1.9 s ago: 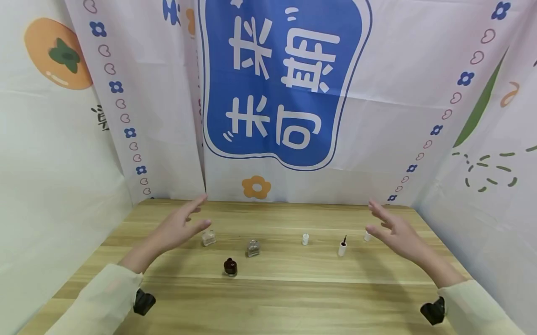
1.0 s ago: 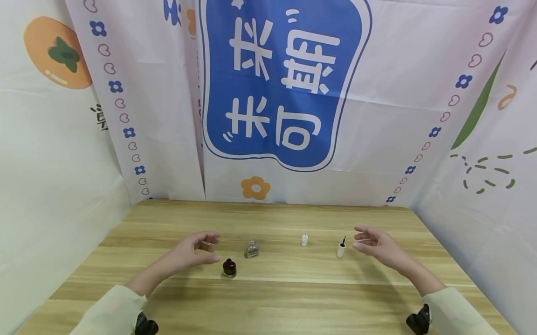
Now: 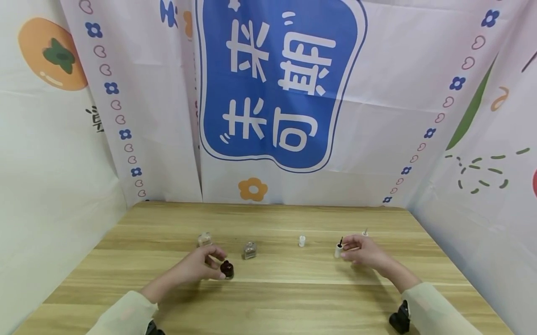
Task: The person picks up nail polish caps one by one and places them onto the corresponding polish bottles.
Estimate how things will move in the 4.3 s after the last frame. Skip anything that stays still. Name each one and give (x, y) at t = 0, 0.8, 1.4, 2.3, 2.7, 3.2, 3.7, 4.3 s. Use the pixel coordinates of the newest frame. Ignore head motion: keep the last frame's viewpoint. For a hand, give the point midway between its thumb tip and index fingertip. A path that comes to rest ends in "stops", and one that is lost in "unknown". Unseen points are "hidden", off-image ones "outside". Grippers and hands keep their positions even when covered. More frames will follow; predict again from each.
dark red nail polish bottle: (227, 270) (227, 270) (227, 270) (233, 258) (241, 257) (256, 254) (267, 252) (275, 256)
white cap with dark red brush: (338, 250) (339, 250) (338, 250) (339, 245) (337, 244) (323, 243) (312, 246) (314, 249)
left hand: (219, 266) (220, 270) (221, 271) (227, 261) (234, 262) (251, 258) (263, 255) (270, 259)
right hand: (333, 249) (329, 252) (329, 252) (328, 246) (326, 246) (312, 248) (300, 248) (298, 251)

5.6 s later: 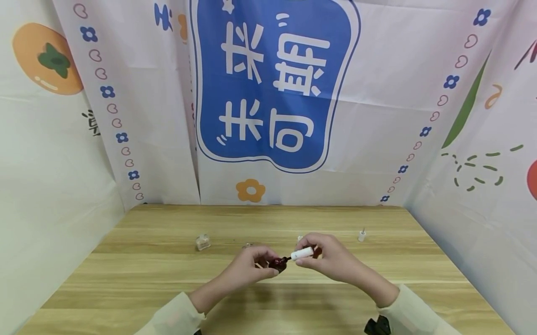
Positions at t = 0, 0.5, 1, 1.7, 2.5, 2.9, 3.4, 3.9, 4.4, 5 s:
white cap with dark red brush: (302, 253) (297, 251) (293, 251) (291, 251) (291, 246) stops
right hand: (289, 258) (284, 256) (280, 256) (279, 257) (280, 254) (277, 248) (277, 250) (279, 249) (280, 242) (278, 247)

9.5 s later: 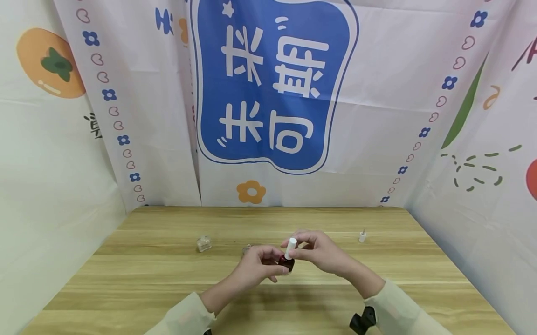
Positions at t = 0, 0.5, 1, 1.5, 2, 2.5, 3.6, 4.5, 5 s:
dark red nail polish bottle: (286, 263) (285, 262) (285, 262) (285, 260) (284, 261) (283, 261) (284, 257) (283, 259) (279, 251)
white cap with dark red brush: (290, 248) (289, 244) (290, 242) (289, 243) (288, 243) (287, 241) (287, 240) (286, 241) (283, 234)
left hand: (281, 266) (280, 264) (279, 263) (279, 262) (278, 263) (278, 263) (279, 260) (278, 262) (275, 253)
right hand: (281, 253) (276, 249) (278, 249) (276, 248) (275, 247) (278, 250) (274, 244) (277, 249) (274, 240)

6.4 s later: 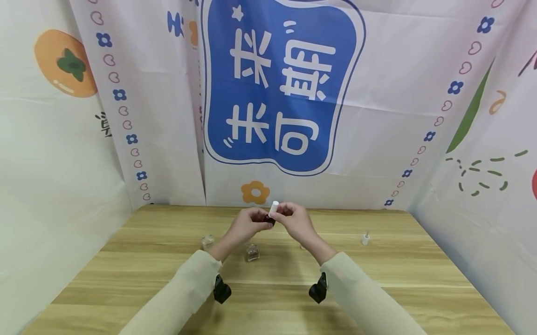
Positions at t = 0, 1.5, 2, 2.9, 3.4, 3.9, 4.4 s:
dark red nail polish bottle: (269, 220) (265, 228) (264, 233) stops
white cap with dark red brush: (274, 208) (266, 216) (265, 221) stops
left hand: (265, 222) (260, 228) (259, 233) (259, 234) (259, 234) (256, 228) (252, 221)
right hand: (265, 213) (259, 220) (258, 223) (257, 224) (257, 225) (261, 217) (274, 208)

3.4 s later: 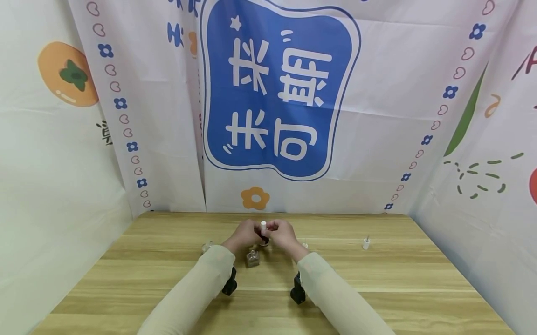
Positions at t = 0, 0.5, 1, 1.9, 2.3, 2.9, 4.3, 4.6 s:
left hand: (259, 239) (256, 233) (252, 226) (245, 227) (246, 235) (244, 247) (247, 260) (247, 261)
right hand: (257, 230) (261, 222) (273, 213) (316, 208) (335, 209) (357, 219) (359, 243) (358, 244)

